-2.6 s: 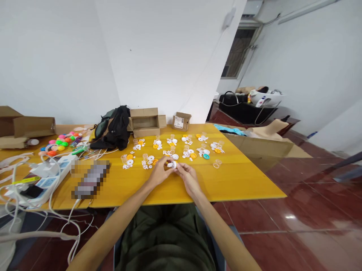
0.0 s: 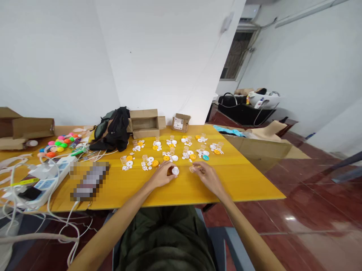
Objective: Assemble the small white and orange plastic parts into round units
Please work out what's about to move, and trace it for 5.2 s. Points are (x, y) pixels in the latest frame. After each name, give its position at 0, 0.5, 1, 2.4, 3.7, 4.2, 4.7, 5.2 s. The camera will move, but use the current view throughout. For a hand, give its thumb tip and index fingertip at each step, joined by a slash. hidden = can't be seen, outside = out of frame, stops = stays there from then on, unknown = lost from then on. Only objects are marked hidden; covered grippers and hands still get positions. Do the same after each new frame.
clear plastic cylindrical cover: (193, 169) (179, 170) stops
right hand: (192, 167)/(190, 166) (180, 170)/(172, 168) (180, 173)/(178, 169) (179, 173)/(177, 170) stops

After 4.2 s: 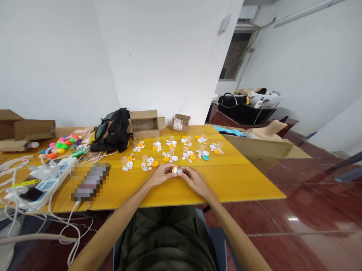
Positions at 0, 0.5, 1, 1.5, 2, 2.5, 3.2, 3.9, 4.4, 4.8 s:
white and orange gear assembly: (175, 170) (175, 170) (176, 170) (176, 170) (176, 170) (176, 170) (176, 170) (177, 171) (208, 167) (206, 169)
clear plastic cylindrical cover: (179, 171) (179, 171) (179, 170) (179, 171) (179, 171) (179, 171) (180, 171) (180, 171) (206, 168) (205, 170)
right hand: (178, 173)/(177, 174) (178, 172)/(178, 174) (179, 173)/(178, 173) (179, 173)/(177, 173) (179, 173)/(177, 172) (178, 173)/(178, 172) (179, 174)/(177, 172) (179, 174)/(178, 172) (204, 168)/(205, 168) (200, 171)/(203, 170)

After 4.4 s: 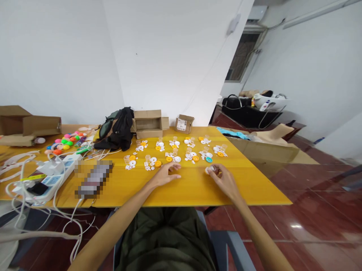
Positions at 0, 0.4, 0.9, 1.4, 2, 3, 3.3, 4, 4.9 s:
white and orange gear assembly: (211, 169) (209, 171) (220, 171) (222, 171) (183, 171) (181, 170) stops
clear plastic cylindrical cover: (209, 170) (207, 172) (218, 170) (218, 171) (179, 170) stops
right hand: (207, 169)/(208, 170) (203, 173)/(206, 172) (215, 173)/(217, 170) (217, 173)/(219, 170) (177, 176)/(179, 170) (181, 171)/(181, 175) (182, 169)/(180, 171) (183, 170)/(180, 170) (183, 169)/(181, 168)

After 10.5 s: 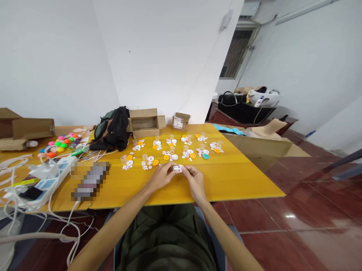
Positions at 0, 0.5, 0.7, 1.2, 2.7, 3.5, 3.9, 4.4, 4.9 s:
white and orange gear assembly: (178, 169) (179, 167) (179, 168) (179, 167) (178, 167) (178, 169) (198, 169) (240, 167) hidden
clear plastic cylindrical cover: (175, 169) (175, 167) (175, 168) (176, 167) (174, 167) (176, 169) (196, 168) (235, 166) hidden
left hand: (178, 171)/(178, 169) (178, 169)/(177, 168) (178, 170)/(177, 168) (179, 170)/(177, 168) (178, 170)/(176, 168) (179, 172)/(179, 168) (176, 169)/(176, 164) (171, 167)/(173, 162) (170, 167)/(172, 158)
right hand: (181, 167)/(180, 168) (179, 168)/(179, 164) (179, 171)/(178, 166) (179, 170)/(179, 167) (181, 167)/(177, 168) (178, 172)/(175, 164) (195, 172)/(194, 167) (231, 164)/(232, 163) unknown

